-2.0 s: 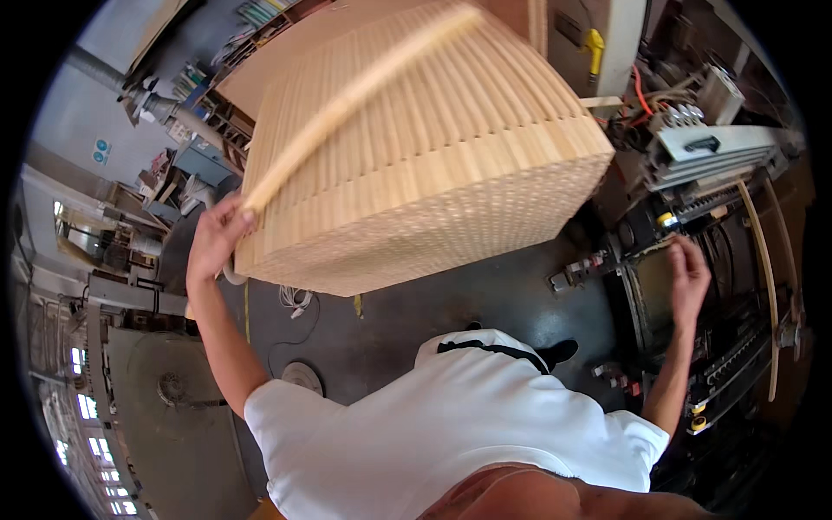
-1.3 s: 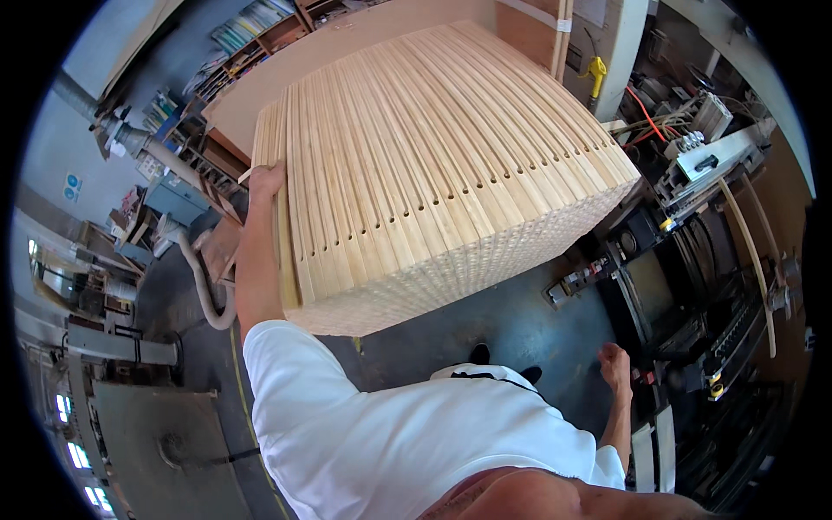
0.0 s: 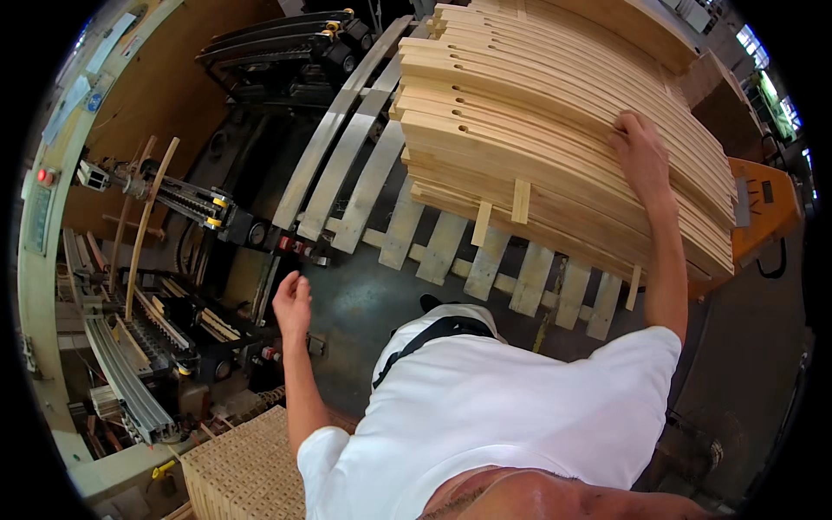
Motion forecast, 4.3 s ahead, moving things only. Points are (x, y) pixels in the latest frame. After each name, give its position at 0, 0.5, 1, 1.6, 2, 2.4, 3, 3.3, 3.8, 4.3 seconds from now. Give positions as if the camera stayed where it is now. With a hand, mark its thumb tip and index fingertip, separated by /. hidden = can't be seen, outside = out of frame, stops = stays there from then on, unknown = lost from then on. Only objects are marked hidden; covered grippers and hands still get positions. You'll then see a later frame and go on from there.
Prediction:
curved wooden slat: (143, 224) (143, 224) (145, 233) (199, 260) (212, 297) (211, 292) (209, 306) (195, 331) (197, 475) outside
curved wooden slat: (611, 123) (529, 56) (253, 157) (172, 201) (158, 231) (149, 223) (151, 225) (149, 229) (144, 235) (143, 227)
left hand: (302, 279)/(297, 272) (250, 273)/(243, 271) (156, 245)/(142, 248) (202, 249)/(196, 250) (220, 282)/(215, 279) (220, 276)/(215, 279) (214, 275)/(210, 279) (199, 306)/(197, 313) (207, 448)/(206, 456) outside
right hand: (612, 133)/(618, 125) (558, 85)/(535, 53) (227, 168)/(202, 162) (163, 210)/(156, 212) (155, 238)/(150, 241) (149, 231)/(148, 227) (149, 229)/(149, 228) (148, 233)/(147, 231) (138, 250)/(134, 239) (247, 356)/(247, 357)

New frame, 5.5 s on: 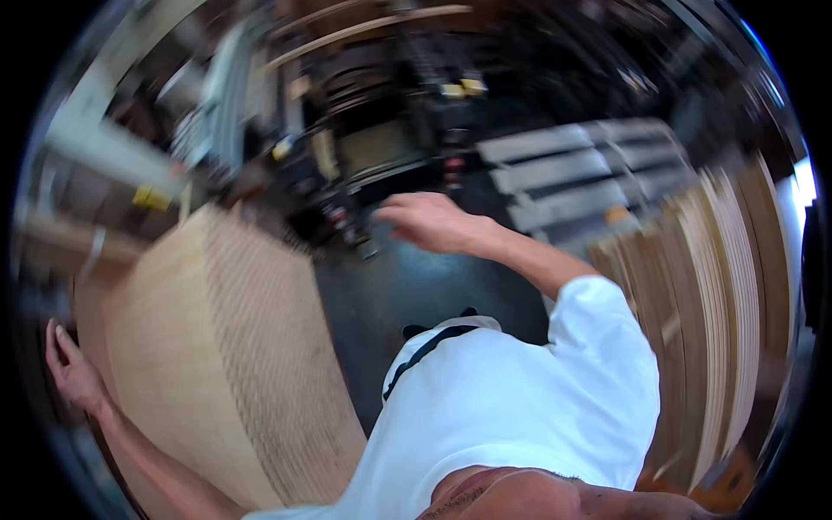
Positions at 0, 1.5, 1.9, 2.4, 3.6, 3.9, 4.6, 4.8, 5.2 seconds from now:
curved wooden slat: (367, 26) (367, 26) (361, 38) (393, 118) (353, 133) (302, 230) outside outside outside
curved wooden slat: hidden (651, 143) (513, 51) (388, 36) (359, 30) (357, 34) (363, 27) stops
left hand: (62, 335)/(56, 326) (364, 59)/(353, 49) (374, 47)/(367, 36) (420, 120)/(413, 117) (377, 140)/(363, 139) (328, 241)/(305, 243) outside outside (210, 510)/outside
right hand: (397, 237)/(381, 218) (669, 169)/(663, 134) (525, 58)/(510, 40) (388, 44)/(376, 40) (354, 36)/(351, 36) (355, 34)/(354, 33) (306, 164)/(302, 162) (334, 222)/(333, 217) (379, 239)/(378, 230)

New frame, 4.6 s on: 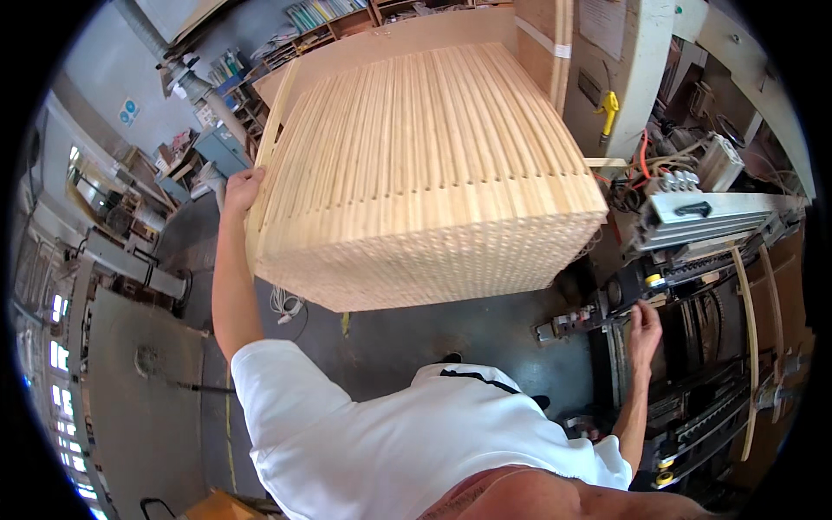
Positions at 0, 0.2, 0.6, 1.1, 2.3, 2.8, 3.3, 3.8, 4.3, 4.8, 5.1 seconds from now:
curved wooden slat: (264, 162) (280, 162) (287, 149) hidden hidden hidden hidden hidden hidden hidden hidden
curved wooden slat: (753, 351) (753, 351) (753, 351) (753, 351) (753, 351) (750, 352) (709, 378) (637, 404) (634, 400) (641, 387) (617, 364)
curved wooden slat: hidden hidden hidden hidden outside outside (701, 497) (743, 374) (755, 355) stops
left hand: (265, 167)/(265, 176) (280, 157)/(272, 164) (300, 136)/(290, 143) (348, 53)/(348, 44) (651, 484)/(666, 479) (734, 356)/(748, 340) (710, 397)/(719, 384) (640, 434)/(645, 422) (639, 427)/(640, 411) (635, 404)/(638, 385) (580, 379)/(582, 359)
right hand: (638, 311)/(641, 304) (577, 334)/(582, 331) (550, 377)/(559, 375) (524, 437)/(543, 431) outside unknown

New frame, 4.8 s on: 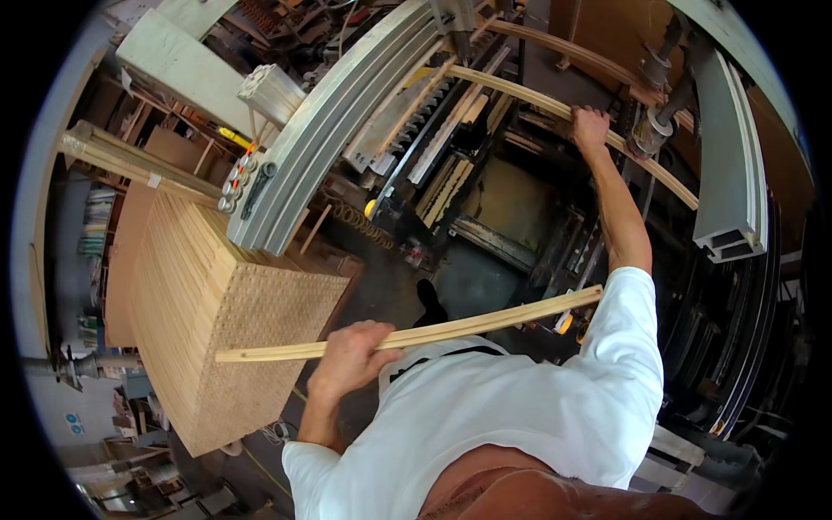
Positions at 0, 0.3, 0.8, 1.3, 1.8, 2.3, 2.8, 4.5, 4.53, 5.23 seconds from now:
curved wooden slat: (383, 342) (309, 370) (147, 407) (152, 385) (157, 368) hidden hidden hidden hidden hidden
curved wooden slat: (582, 118) (578, 119) (589, 119) (589, 119) (589, 119) (589, 119) (589, 119) (514, 254) (504, 262) (455, 317)
curved wooden slat: hidden hidden hidden hidden hidden hidden hidden (628, 269) (622, 246) (583, 123)
left hand: (401, 354)/(391, 336) (311, 392)/(304, 376) (169, 425)/(171, 419) (154, 384)/(155, 393) (155, 356)/(157, 362) (97, 253)/(94, 241) (434, 444)/(457, 436) (528, 272)/(534, 258) (517, 291)/(525, 276) (478, 336)/(485, 319)
right hand: (579, 118)/(576, 112) (576, 114)/(575, 112) (504, 117)/(510, 104) (405, 288)/(407, 279) (431, 349)/(434, 339) (423, 435)/(423, 421) outside (613, 260)/(612, 227) (607, 239)/(605, 210) (562, 114)/(563, 106)

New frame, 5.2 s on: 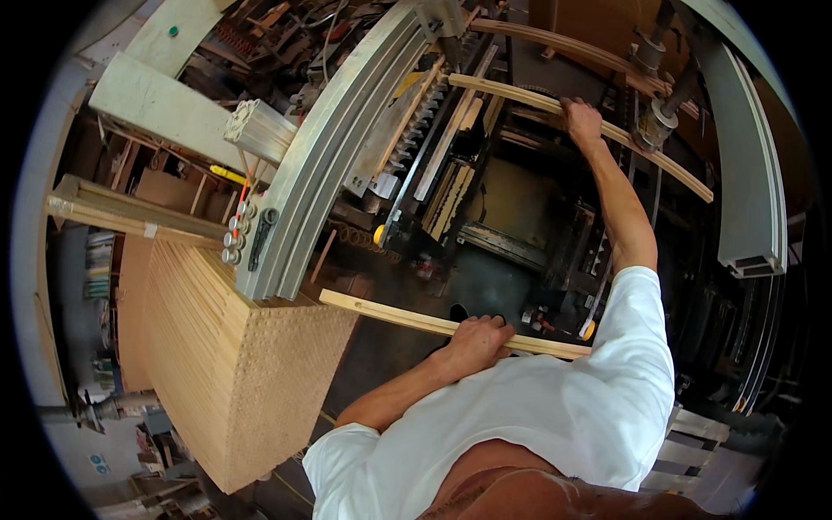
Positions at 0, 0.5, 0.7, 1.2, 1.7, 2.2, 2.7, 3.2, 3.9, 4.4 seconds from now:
curved wooden slat: (478, 335) (486, 335) (478, 344) (390, 376) (203, 443) (171, 428) (179, 418) (184, 427) (184, 427) hidden
left hand: (504, 352)/(508, 334) (512, 352)/(515, 337) (509, 361)/(512, 344) (432, 389)/(430, 367) (219, 470)/(211, 460) (174, 428)/(178, 433) (176, 409)/(179, 410) (156, 423)/(162, 418) (236, 488)/(240, 484) (271, 476)/(277, 471)
right hand: (563, 111)/(563, 102) (552, 104)/(551, 100) (552, 104)/(550, 100) (529, 102)/(543, 77) (419, 241)/(417, 226) (402, 373)/(399, 364) (448, 379)/(451, 372) (435, 395)/(439, 390) (437, 385)/(440, 381) (425, 419)/(432, 415)

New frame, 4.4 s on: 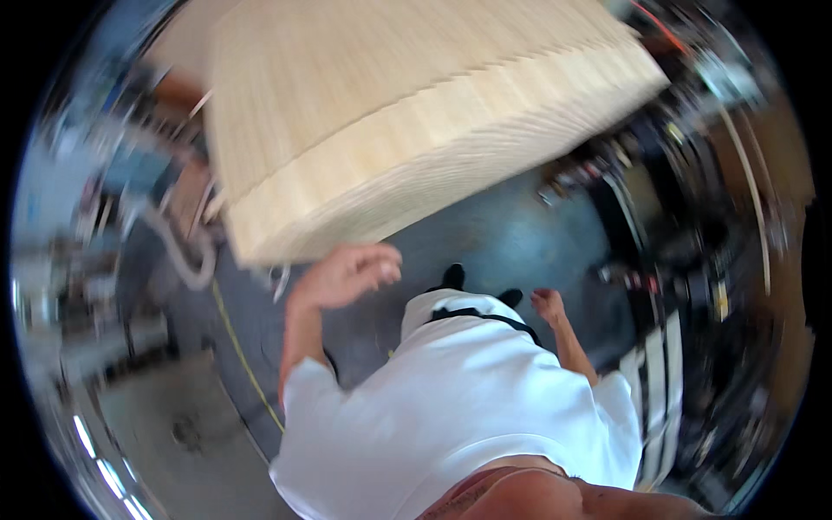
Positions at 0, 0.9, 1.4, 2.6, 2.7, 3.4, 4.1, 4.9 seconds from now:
curved wooden slat: (755, 195) (755, 195) (755, 195) (733, 182) (722, 201) (720, 212) (720, 196) (261, 151)
curved wooden slat: hidden outside outside (760, 270) (759, 240) (750, 179) (747, 172) (754, 174)
left hand: (386, 266)/(398, 262) (601, 348)/(603, 344) (611, 322)/(610, 316) (731, 204)/(734, 196) (715, 226)/(718, 216) (697, 231)/(695, 215) (689, 213)/(687, 193) (256, 204)/(252, 202)
right hand: (532, 294)/(534, 295) outside outside (766, 271)/(771, 250) (756, 237)/(759, 219) (735, 163)/(737, 160) (733, 155)/(731, 152) (721, 122)/(724, 120)

